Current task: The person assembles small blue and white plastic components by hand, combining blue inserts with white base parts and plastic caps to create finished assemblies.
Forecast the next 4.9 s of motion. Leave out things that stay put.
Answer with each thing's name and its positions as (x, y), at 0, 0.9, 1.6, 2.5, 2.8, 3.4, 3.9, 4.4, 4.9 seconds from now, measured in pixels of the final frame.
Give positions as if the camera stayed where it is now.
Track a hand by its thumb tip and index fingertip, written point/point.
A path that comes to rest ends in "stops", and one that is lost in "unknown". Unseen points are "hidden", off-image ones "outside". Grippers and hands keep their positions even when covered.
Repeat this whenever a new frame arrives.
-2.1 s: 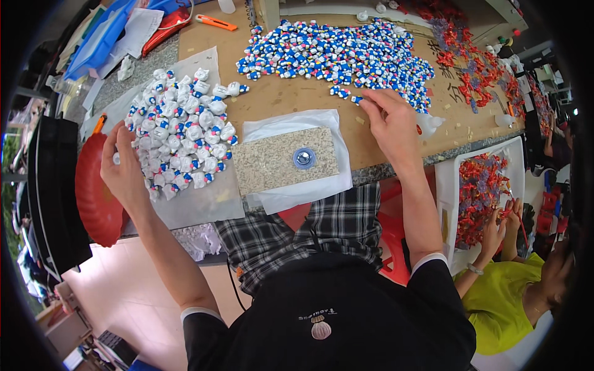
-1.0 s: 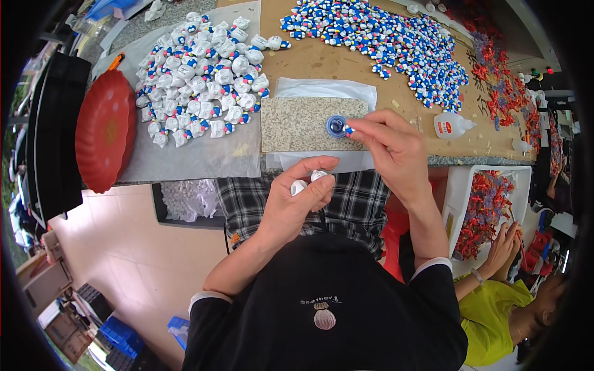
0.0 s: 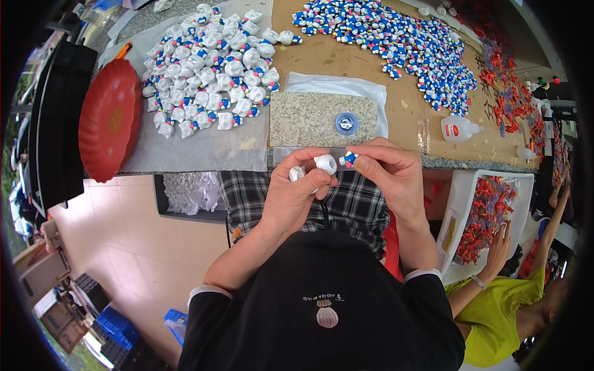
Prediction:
blue figurine body: (348, 160) (341, 168) (334, 150) hidden hidden hidden hidden hidden hidden
blue figurine body: hidden hidden hidden (383, 123) (350, 173) (345, 162) (345, 124) (352, 123) (345, 165)
white figurine head: (326, 164) (327, 167) (319, 145) hidden hidden hidden hidden hidden hidden
white figurine head: (297, 173) (292, 175) (278, 159) (263, 165) (307, 177) (304, 175) (314, 187) (315, 174) (326, 166)
white figurine head: hidden hidden hidden (274, 190) (282, 196) (295, 206) (303, 212) (301, 197) (299, 182)
left hand: (325, 171)/(325, 150) (328, 178)/(325, 152) (317, 151)/(310, 133) (283, 149)/(302, 156) (333, 171)/(342, 168) (327, 166)/(336, 162) (299, 171)/(329, 182) (310, 174)/(321, 160) (329, 179)/(327, 153)
right hand: (356, 161)/(351, 149) (346, 174)/(344, 158) (335, 160)/(335, 140) (389, 132)/(380, 114) (359, 179)/(351, 153) (354, 164)/(347, 149) (362, 131)/(350, 118) (362, 127)/(355, 118) (354, 167)/(345, 154)

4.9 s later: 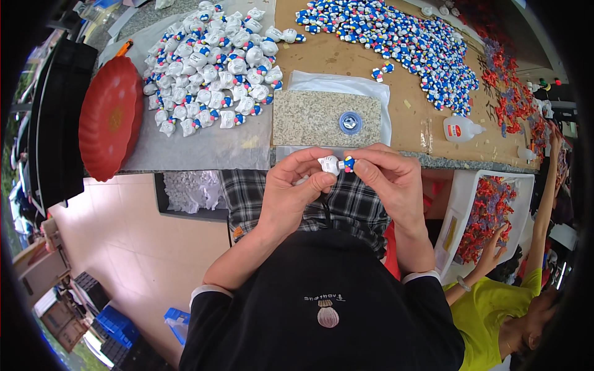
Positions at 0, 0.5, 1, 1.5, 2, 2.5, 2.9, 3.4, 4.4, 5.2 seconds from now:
blue figurine body: (377, 74) (377, 74) (375, 74) (394, 98) (355, 126) (348, 123) (350, 154) (342, 165) hidden hidden
white figurine head: (329, 165) (329, 163) (177, 34) hidden hidden hidden hidden hidden hidden hidden
white figurine head: (302, 181) (297, 174) (265, 153) (230, 130) (310, 172) (309, 164) (333, 157) (330, 166) hidden hidden
left hand: (332, 178)/(330, 153) (334, 172)/(331, 148) (191, 38)/(176, 28) (219, 122)/(232, 98) (303, 178)/(311, 155) (311, 173)/(311, 150) (336, 167)/(332, 143) (332, 175)/(330, 155) outside outside
right hand: (357, 167)/(348, 153) (346, 165)/(340, 149) (384, 75)/(382, 67) (398, 103)/(396, 92) (368, 130)/(362, 118) (359, 129)/(357, 123) (358, 157)/(354, 144) (343, 169)/(340, 157) (385, 81)/(389, 73) (382, 82)/(384, 73)

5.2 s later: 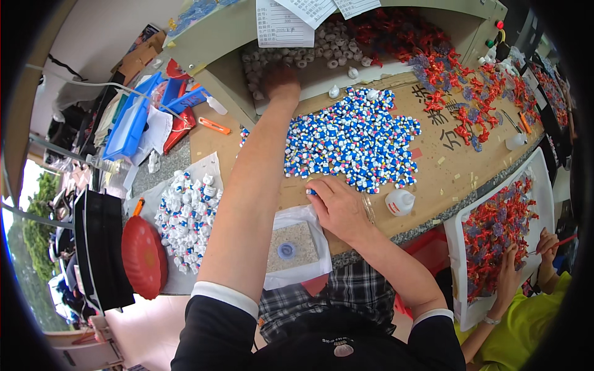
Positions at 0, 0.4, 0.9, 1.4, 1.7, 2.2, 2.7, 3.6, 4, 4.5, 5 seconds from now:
blue figurine body: (311, 192) (319, 183) (320, 197) (285, 282) (278, 289) (283, 288) (279, 254) (282, 283) (278, 283) hidden hidden
white figurine head: hidden (293, 82) (270, 273) (296, 291) (290, 295) (282, 289) (281, 287) (287, 279) (279, 278) (173, 211) hidden
white figurine head: hidden (298, 96) (271, 284) (286, 296) (284, 301) (275, 297) (274, 296) (274, 287) (267, 286) (170, 225) (191, 270)
white figurine head: hidden (289, 104) (269, 295) hidden hidden hidden (281, 306) hidden hidden hidden (196, 284)
white figurine head: hidden (282, 120) (265, 307) hidden hidden hidden hidden hidden hidden hidden hidden
left hand: (289, 68)/(277, 66) (292, 82)/(305, 89) (263, 273)/(281, 271) (302, 298)/(305, 284) (291, 297)/(304, 285) (285, 290)/(296, 282) (276, 287)/(287, 275) (286, 286)/(287, 271) (281, 284)/(281, 269) (175, 216)/(169, 211) (176, 257)/(181, 242)
right hand: (313, 196)/(312, 188) (320, 189)/(318, 178) (326, 202)/(321, 190) (293, 283)/(288, 271) (292, 286)/(284, 280) (298, 289)/(290, 279) (298, 248)/(290, 245) (297, 279)/(289, 271) (290, 284)/(283, 271) (401, 233)/(408, 222) (400, 201)/(411, 191)

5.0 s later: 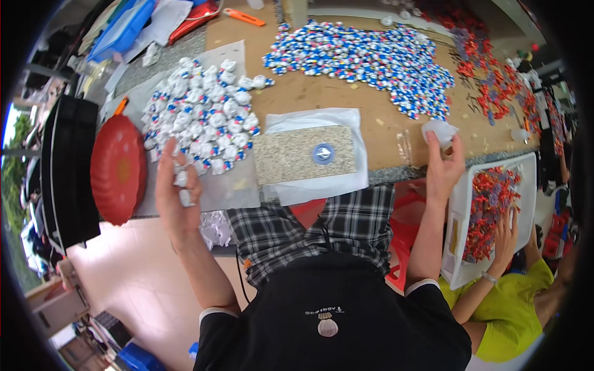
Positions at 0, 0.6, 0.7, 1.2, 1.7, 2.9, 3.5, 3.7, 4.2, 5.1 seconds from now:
clear glue bottle with red label: (439, 133) (367, 162) (365, 161) (363, 159) (367, 156) (444, 132) stops
blue figurine body: hidden hidden hidden hidden hidden hidden hidden (361, 105) (350, 161) (325, 153)
white figurine head: (181, 178) (267, 201) (269, 200) (270, 203) (275, 204) (297, 204) (305, 206) (307, 206) (317, 207) (305, 196)
white figurine head: (186, 197) (265, 223) (268, 223) (269, 227) (273, 227) (292, 225) (299, 229) (300, 230) hidden hidden
white figurine head: hidden (262, 238) (265, 238) (265, 241) (269, 242) (286, 238) (293, 242) (294, 242) hidden hidden
left hand: (165, 157)/(174, 139) (258, 199)/(271, 186) (261, 200)/(274, 186) (262, 202)/(276, 195) (268, 204)/(280, 194) (291, 201)/(302, 191) (301, 206)/(312, 193) (303, 206)/(312, 192) (310, 201)/(318, 188) (298, 196)/(309, 184)
right hand: (433, 135)/(442, 131) (368, 173)/(370, 148) (368, 169)/(368, 145) (371, 168)/(366, 144) (369, 168)/(367, 144) (407, 133)/(418, 118) (366, 115)/(367, 96) (366, 113)/(365, 98) (363, 160)/(354, 144) (336, 152)/(333, 146)

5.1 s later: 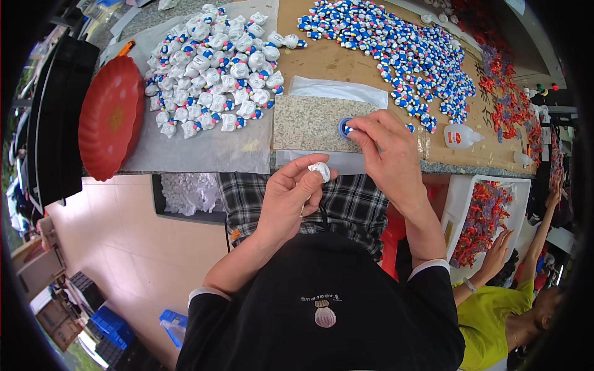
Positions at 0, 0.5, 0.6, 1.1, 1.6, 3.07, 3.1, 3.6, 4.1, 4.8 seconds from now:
blue figurine body: (349, 129) (345, 168) (341, 171) (326, 149) hidden hidden hidden hidden hidden hidden
blue figurine body: (409, 127) (409, 127) (409, 127) (409, 127) (409, 127) (371, 130) (370, 132) (345, 167) (339, 175) (271, 111)
white figurine head: (319, 171) (329, 170) (327, 170) (309, 145) hidden hidden hidden hidden hidden hidden
white figurine head: hidden hidden hidden (281, 162) (167, 120) (309, 169) (311, 171) (326, 173) (328, 176) (256, 114)
left hand: (313, 169)/(324, 158) (329, 177)/(329, 157) (332, 181)/(331, 159) (312, 153)/(309, 137) (187, 93)/(177, 87) (310, 174)/(321, 158) (312, 175)/(323, 158) (328, 182)/(325, 162) (329, 184)/(329, 163) (263, 126)/(256, 108)
right hand: (360, 130)/(359, 124) (352, 171)/(348, 160) (347, 177)/(343, 164) (348, 168)/(347, 149) (416, 132)/(419, 121) (372, 134)/(370, 125) (374, 136)/(370, 127) (353, 171)/(342, 157) (343, 179)/(337, 171) (356, 150)/(357, 129)

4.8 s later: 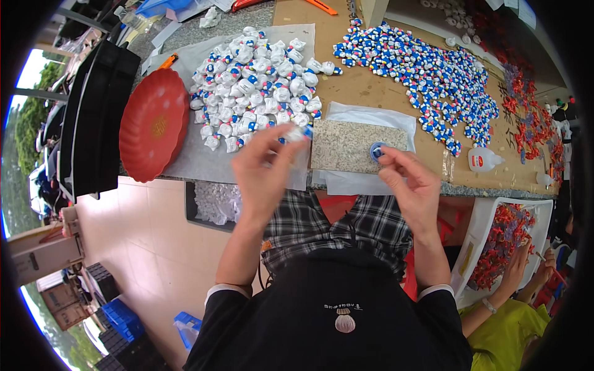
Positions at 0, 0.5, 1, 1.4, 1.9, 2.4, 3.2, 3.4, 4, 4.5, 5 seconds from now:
blue figurine body: hidden hidden (427, 124) (377, 196) (389, 181) (374, 151) (382, 184) (373, 188) (363, 190) hidden hidden
white figurine head: hidden (231, 175) (347, 214) (353, 205) (360, 198) (345, 191) (354, 184) (353, 183) (354, 185) (200, 105) hidden
left hand: (299, 146)/(293, 129) (201, 144)/(220, 143) (343, 205)/(355, 197) (349, 194)/(361, 193) (360, 202)/(368, 183) (344, 199)/(348, 175) (350, 186)/(355, 169) (349, 187)/(351, 169) (352, 194)/(350, 175) (206, 110)/(194, 102) (309, 69)/(315, 54)
right hand: (383, 172)/(384, 151) (425, 131)/(426, 115) (428, 134)/(432, 123) (378, 203)/(380, 189) (391, 190)/(388, 176) (387, 156)/(380, 144) (389, 189)/(381, 174) (379, 193)/(373, 178) (364, 197)/(364, 178) (428, 153)/(431, 140) (424, 139)/(430, 129)

